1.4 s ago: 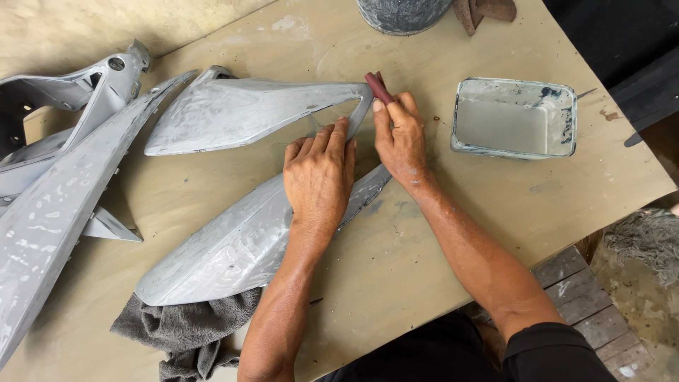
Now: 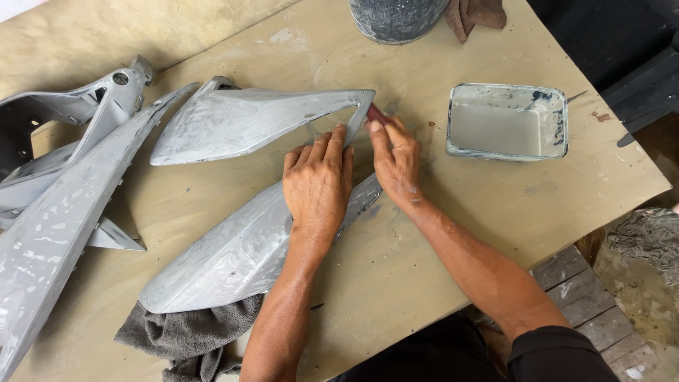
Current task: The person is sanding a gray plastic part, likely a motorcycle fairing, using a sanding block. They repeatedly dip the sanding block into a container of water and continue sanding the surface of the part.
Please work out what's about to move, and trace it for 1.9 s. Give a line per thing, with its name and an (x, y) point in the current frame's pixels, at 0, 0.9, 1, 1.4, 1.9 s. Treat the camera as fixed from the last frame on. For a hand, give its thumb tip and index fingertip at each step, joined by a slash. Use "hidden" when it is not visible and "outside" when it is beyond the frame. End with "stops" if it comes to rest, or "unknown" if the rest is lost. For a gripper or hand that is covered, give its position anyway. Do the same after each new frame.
maroon sanding block: (377, 115) (374, 117) (367, 131) (385, 108) (375, 109)
right hand: (374, 125)/(363, 128) (372, 127)/(363, 143) (368, 130)/(360, 147) (384, 120)/(378, 126) (370, 124)/(364, 114)

